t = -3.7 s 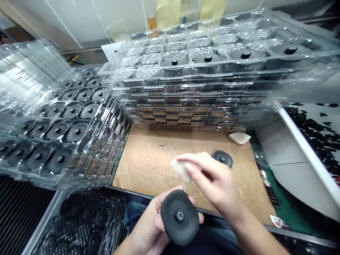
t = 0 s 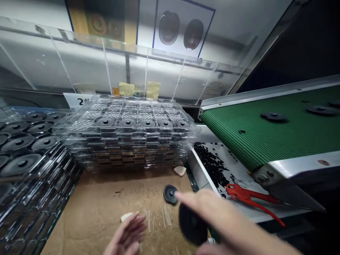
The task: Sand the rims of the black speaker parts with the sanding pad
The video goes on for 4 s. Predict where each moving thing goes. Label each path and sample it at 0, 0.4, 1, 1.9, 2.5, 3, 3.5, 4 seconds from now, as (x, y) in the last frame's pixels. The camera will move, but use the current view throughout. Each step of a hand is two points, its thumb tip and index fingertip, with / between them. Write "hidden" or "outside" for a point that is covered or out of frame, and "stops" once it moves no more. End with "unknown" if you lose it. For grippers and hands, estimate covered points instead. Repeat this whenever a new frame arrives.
black oval speaker part: (192, 224) (142, 228) (93, 232) (99, 230) (99, 228) (96, 233) (99, 231) (111, 237)
cream triangular sanding pad: (127, 217) (127, 217) (126, 210) (100, 232) (101, 228) (97, 218) (133, 220) (109, 214)

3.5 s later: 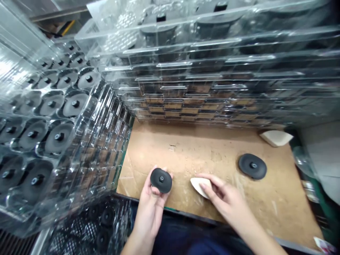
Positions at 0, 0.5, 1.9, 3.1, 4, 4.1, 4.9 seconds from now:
black oval speaker part: (161, 181) (184, 210) (202, 222) outside outside outside (211, 250)
cream triangular sanding pad: (201, 186) (186, 197) (234, 207) outside outside outside outside
left hand: (156, 184)/(157, 167) (194, 214)/(187, 197) (187, 230)/(193, 193) outside/(207, 212) outside/(201, 212) outside/(202, 215) outside/(194, 202)
right hand: (203, 182)/(197, 178) (201, 215)/(181, 203) (231, 210)/(222, 193) outside outside outside outside/(249, 242)

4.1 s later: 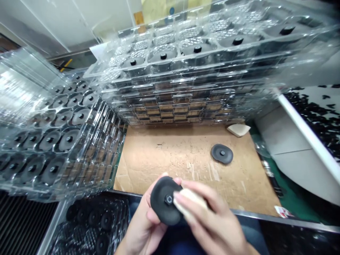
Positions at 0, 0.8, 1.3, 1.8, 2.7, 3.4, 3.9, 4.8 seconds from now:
black oval speaker part: (168, 200) (167, 195) (167, 196) (163, 197) (169, 196) (164, 194) (163, 188) (176, 207)
cream triangular sanding pad: (190, 203) (184, 185) (180, 189) (177, 208) (176, 190) (180, 205) (198, 195) (192, 206)
left hand: (156, 211)/(165, 178) (166, 197)/(162, 173) (159, 202)/(162, 174) (159, 202)/(164, 175) (170, 208)/(161, 176) (169, 204)/(158, 173) (169, 196)/(157, 166) (175, 216)/(171, 183)
right hand: (193, 214)/(176, 199) (199, 198)/(186, 184) (191, 199)/(176, 190) (189, 202)/(174, 192) (194, 202)/(178, 189) (190, 203)/(173, 195) (198, 189)/(192, 184) (200, 212)/(178, 203)

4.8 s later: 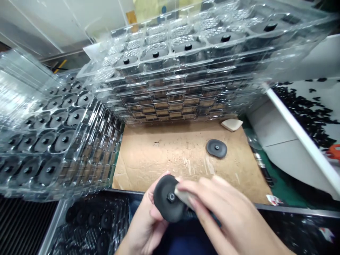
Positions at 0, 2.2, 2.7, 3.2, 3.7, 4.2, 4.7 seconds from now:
black oval speaker part: (171, 198) (165, 205) (160, 198) (157, 190) (161, 195) (162, 195) (157, 191)
cream triangular sanding pad: (184, 196) (164, 190) (138, 182) (172, 190) (199, 196) (175, 199) hidden
left hand: (170, 206)/(166, 177) (156, 214)/(167, 179) unknown
right hand: (191, 201)/(172, 194) (169, 195)/(151, 196) (167, 190)/(149, 182) unknown

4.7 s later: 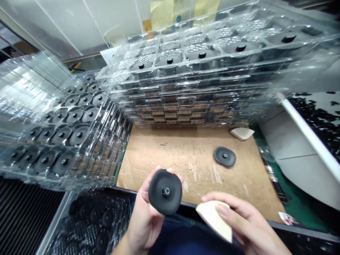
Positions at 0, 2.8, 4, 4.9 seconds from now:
black oval speaker part: (165, 192) (166, 178) (184, 200) hidden
cream triangular sanding pad: hidden (203, 184) (192, 183) (176, 212)
left hand: (164, 209)/(158, 170) (162, 185)/(156, 165) (178, 214)/(178, 177) unknown

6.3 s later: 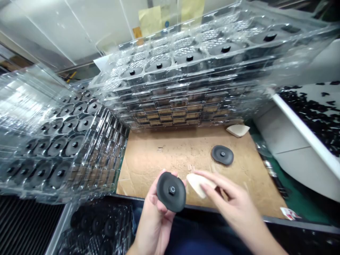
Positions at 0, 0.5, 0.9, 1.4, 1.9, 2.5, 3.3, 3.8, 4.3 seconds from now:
black oval speaker part: (171, 191) (173, 191) (173, 207) (174, 202) (171, 203) (167, 199) (164, 186) (164, 197) (166, 193)
cream triangular sanding pad: (200, 184) (163, 202) (186, 181) (213, 190) (183, 210) (189, 220) (205, 186) (184, 203) (186, 184)
left hand: (162, 197)/(164, 174) (172, 208)/(174, 182) (165, 206)/(172, 180) (170, 208)/(171, 179) (165, 213)/(166, 180) (164, 209)/(163, 176) (153, 188)/(164, 176) (156, 202)/(162, 179) (161, 203)/(162, 176)
right hand: (196, 188)/(188, 179) (185, 206)/(167, 198) (203, 186)/(187, 181) (213, 189)/(204, 182) (200, 209)/(183, 198) (201, 202)/(187, 196) (208, 194)/(200, 182) (194, 211)/(177, 200) (194, 209)/(177, 199)

